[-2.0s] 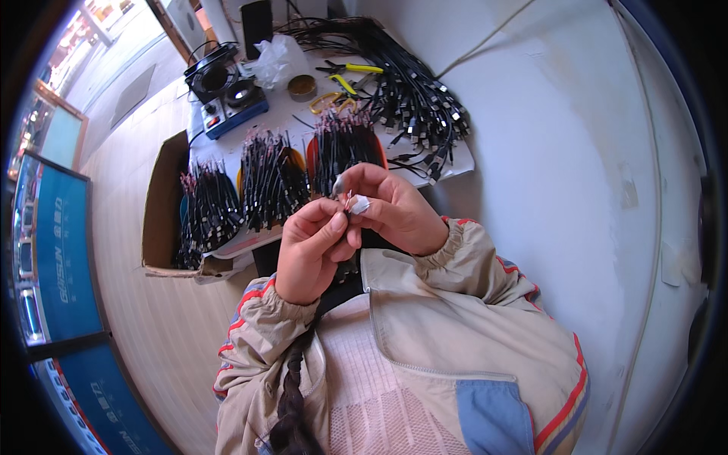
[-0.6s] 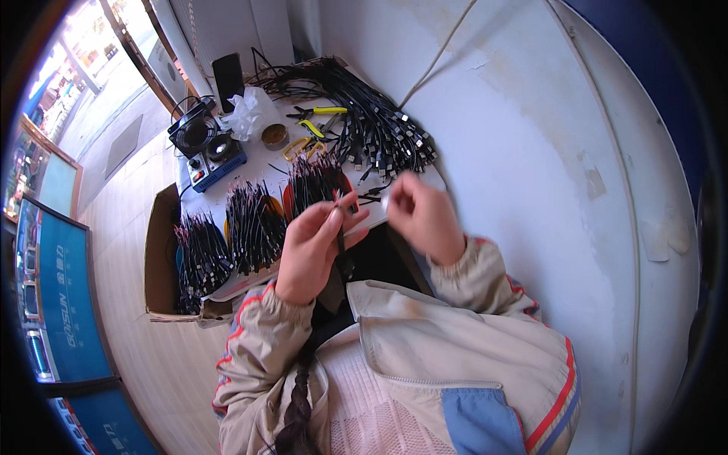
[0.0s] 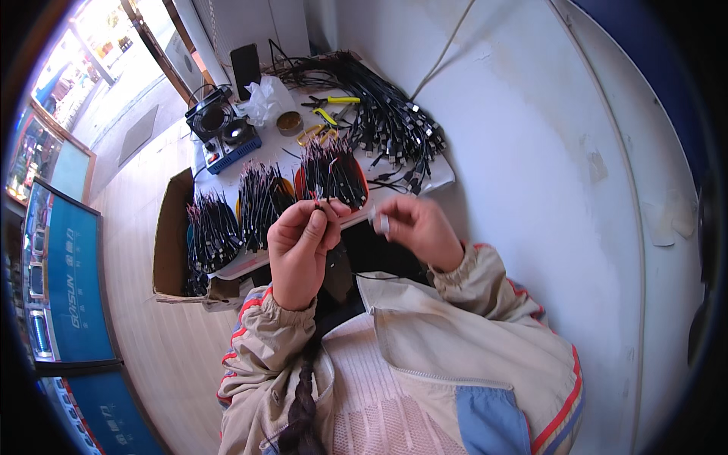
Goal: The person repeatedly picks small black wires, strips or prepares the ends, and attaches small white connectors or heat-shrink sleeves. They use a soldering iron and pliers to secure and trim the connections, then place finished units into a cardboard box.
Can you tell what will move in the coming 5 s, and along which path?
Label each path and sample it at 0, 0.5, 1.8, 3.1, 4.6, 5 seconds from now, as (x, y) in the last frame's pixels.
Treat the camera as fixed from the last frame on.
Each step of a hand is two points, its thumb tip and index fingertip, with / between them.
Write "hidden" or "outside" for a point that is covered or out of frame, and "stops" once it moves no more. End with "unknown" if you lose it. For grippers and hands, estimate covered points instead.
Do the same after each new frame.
black multi-head USB cable bundle: (324, 216) (327, 227) (323, 243) (339, 245) (325, 261) (324, 266)
left hand: (319, 213)/(332, 209) (317, 227)/(330, 229) (314, 244)/(330, 242) (330, 246)/(342, 239) (323, 268)/(321, 254) (322, 277)/(321, 263)
right hand: (380, 226)/(376, 220) (345, 206)/(349, 214) (337, 238)/(334, 228) (340, 231)/(335, 222) (338, 250)/(336, 262) (343, 263)/(341, 255)

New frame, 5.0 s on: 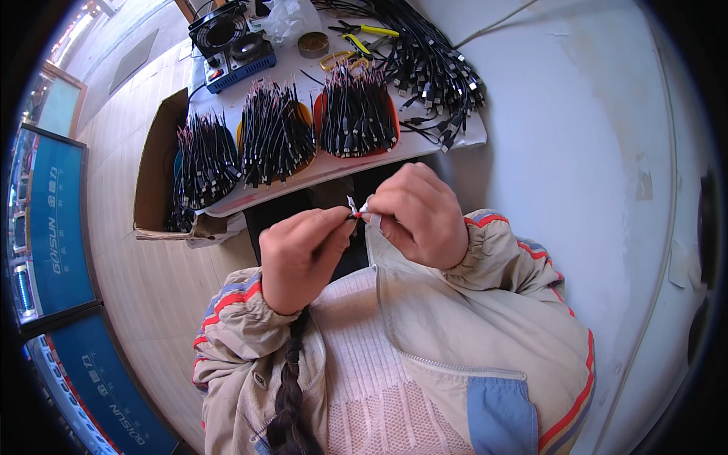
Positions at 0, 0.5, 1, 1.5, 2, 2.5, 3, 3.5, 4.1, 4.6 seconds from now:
black multi-head USB cable bundle: (350, 217) (348, 225) (337, 236) (326, 250) (339, 230) (331, 230) (329, 238) (345, 256) (332, 209) (292, 146)
left hand: (345, 229)/(346, 212) (341, 234)/(345, 222) (328, 240)/(333, 236) (315, 250)/(324, 245) (325, 235)/(335, 224) (326, 230)/(335, 225) (323, 237)/(337, 232) (338, 259)/(351, 251) (321, 208)/(330, 201) (310, 32)/(308, 29)
right hand: (373, 216)/(376, 207) (368, 229)/(369, 212) (356, 233)/(343, 217) (368, 211)/(363, 193) (351, 229)/(348, 225) (353, 226)/(356, 216) (359, 227)/(351, 216) (361, 255)/(356, 244) (369, 199)/(340, 165) (336, 192)/(330, 231)

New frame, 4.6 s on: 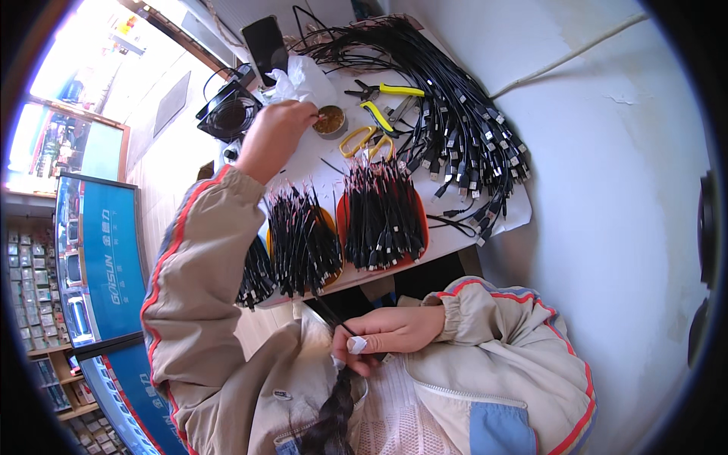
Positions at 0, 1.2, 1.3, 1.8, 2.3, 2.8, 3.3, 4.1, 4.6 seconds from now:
black multi-head USB cable bundle: (309, 290) (308, 256) (307, 258) (321, 243) (320, 244) (268, 269) (250, 254) (159, 316) (143, 258)
left hand: (316, 121)/(315, 116) (308, 108)/(306, 104) (311, 113)/(308, 108) (328, 116)/(328, 112) (332, 108)/(328, 107) (251, 134)/(249, 132) (250, 140)/(251, 138) (82, 202)/(81, 192) (125, 221)/(125, 216)
right hand: (349, 342)/(348, 364) (348, 328)/(346, 346) (346, 330)/(345, 348) (351, 307)/(346, 329) (349, 311)/(345, 333) (319, 330)/(320, 353) (282, 323)/(287, 345) (279, 370)/(276, 375) (354, 316)/(350, 328)

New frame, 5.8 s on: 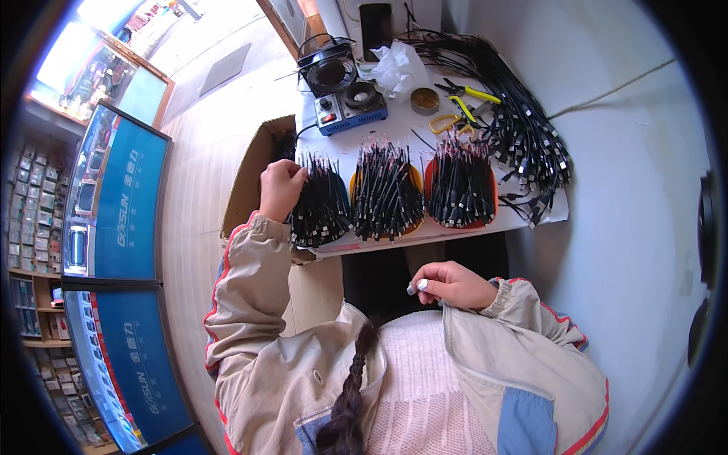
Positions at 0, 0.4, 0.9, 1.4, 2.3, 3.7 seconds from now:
short black connector wire: (305, 179) (270, 165) (336, 243) (339, 238) (416, 266) (430, 275)
short black connector wire: hidden hidden hidden (375, 192) (423, 251) (435, 271)
left hand: (304, 170)/(298, 172) (273, 164)/(274, 161) (330, 232)/(341, 226) (335, 233)/(344, 229) (410, 258)/(423, 260) (427, 275)/(436, 263)
right hand: (419, 286)/(412, 292) (416, 205)/(416, 201) (397, 193)/(389, 190) (393, 195)/(392, 192) (447, 235)/(438, 221) (450, 260)/(446, 255)

